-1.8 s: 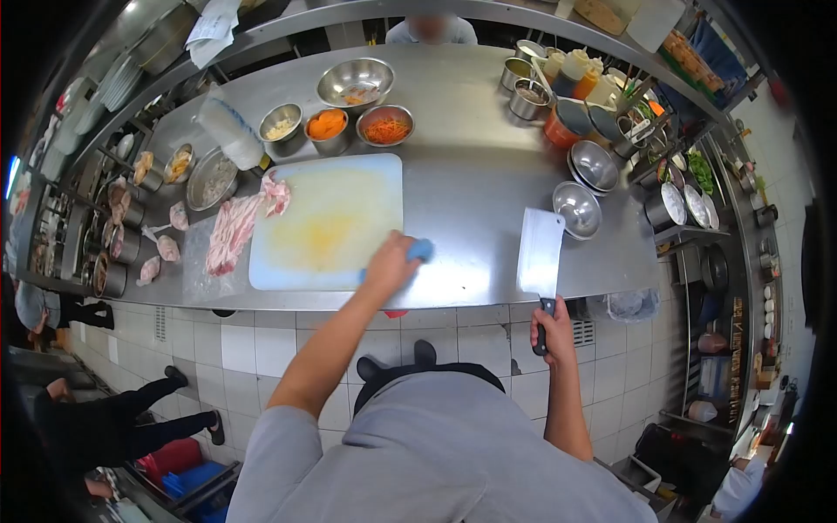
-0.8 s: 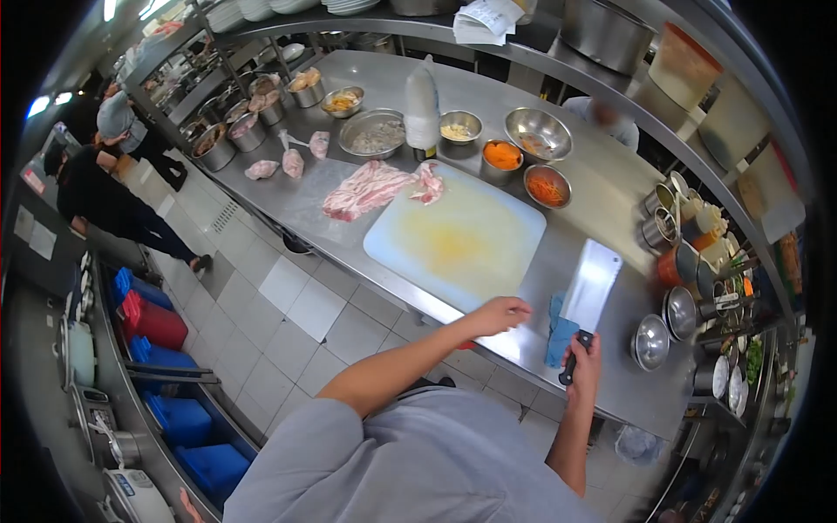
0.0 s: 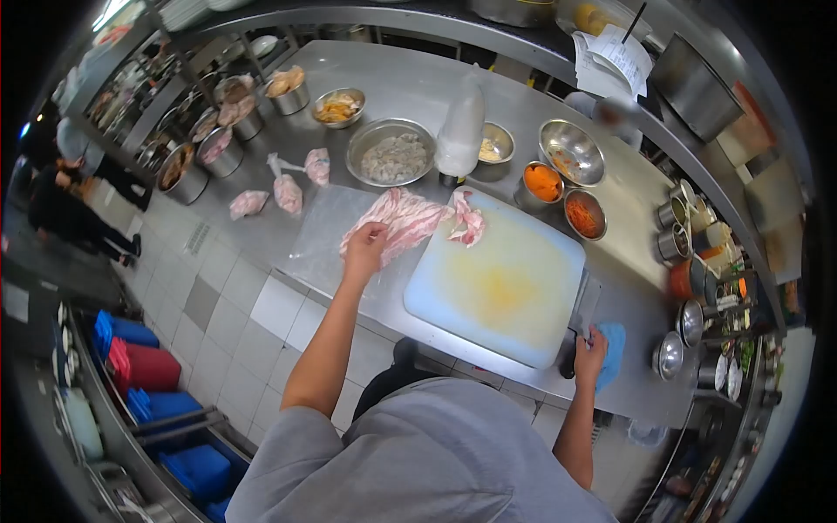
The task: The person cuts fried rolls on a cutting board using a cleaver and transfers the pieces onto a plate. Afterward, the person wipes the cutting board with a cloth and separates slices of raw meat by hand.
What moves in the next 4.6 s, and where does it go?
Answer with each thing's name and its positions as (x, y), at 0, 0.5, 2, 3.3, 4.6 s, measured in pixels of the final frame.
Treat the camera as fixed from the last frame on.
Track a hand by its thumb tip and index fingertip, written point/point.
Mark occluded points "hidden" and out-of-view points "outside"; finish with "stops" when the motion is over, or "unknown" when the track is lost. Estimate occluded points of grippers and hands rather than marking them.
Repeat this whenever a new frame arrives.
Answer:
small raw meat slice: (464, 218) (466, 222) (482, 301) (497, 298) (496, 248)
left hand: (385, 228)/(385, 224) (470, 214)/(472, 208) (479, 292)/(497, 267) (495, 301)/(493, 301) (487, 264)/(487, 269)
right hand: (581, 337)/(592, 326) (512, 285)/(516, 269) (478, 286)/(477, 281) (501, 284)/(505, 283) (499, 234)/(504, 230)

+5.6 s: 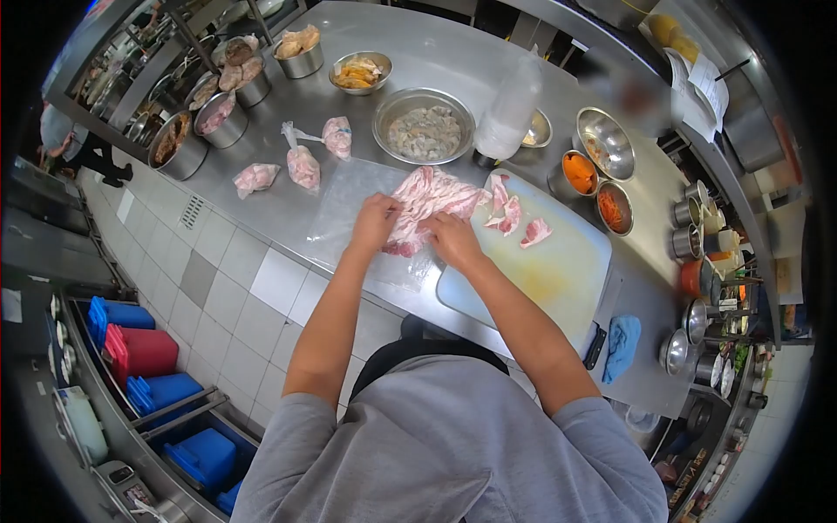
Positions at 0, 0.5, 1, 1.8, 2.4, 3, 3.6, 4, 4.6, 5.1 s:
left hand: (402, 211)/(400, 205) (392, 230)/(396, 215) (394, 232)/(398, 216) (391, 229)/(392, 213) (418, 192)/(399, 181) (411, 185)/(416, 191) (414, 192)/(402, 184) (406, 184)/(409, 188) (416, 185)/(415, 170) (409, 176)/(407, 171)
right hand: (432, 236)/(423, 226) (409, 249)/(407, 240) (410, 250)/(407, 238) (426, 246)/(421, 241) (434, 260)/(430, 243) (436, 260)/(433, 242) (432, 247)/(419, 221) (430, 231)/(419, 215) (427, 231)/(418, 215) (436, 196)/(430, 181)

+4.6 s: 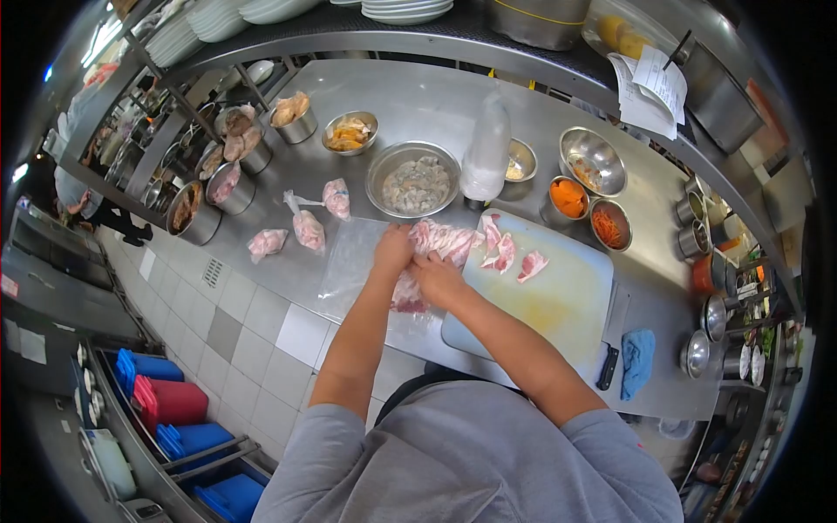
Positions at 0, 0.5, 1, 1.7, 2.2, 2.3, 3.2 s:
pile of raw meat slices: (428, 258) (420, 260) (426, 257) (418, 269) (417, 269) (414, 270) (425, 267)
long raw meat slice: hidden hidden hidden (402, 243) (365, 244) (355, 249) (416, 253)
left hand: (411, 237)/(409, 223) (405, 229)/(403, 224) (419, 229)/(413, 221) (404, 221)/(408, 216) (350, 226)/(350, 217) (336, 234)/(336, 225) (400, 254)/(413, 250)
right hand: (424, 280)/(415, 265) (430, 246)/(423, 232) (433, 267)/(420, 246) (431, 257)/(418, 241) (428, 261)/(421, 244) (426, 262)/(419, 244) (411, 266)/(409, 253)

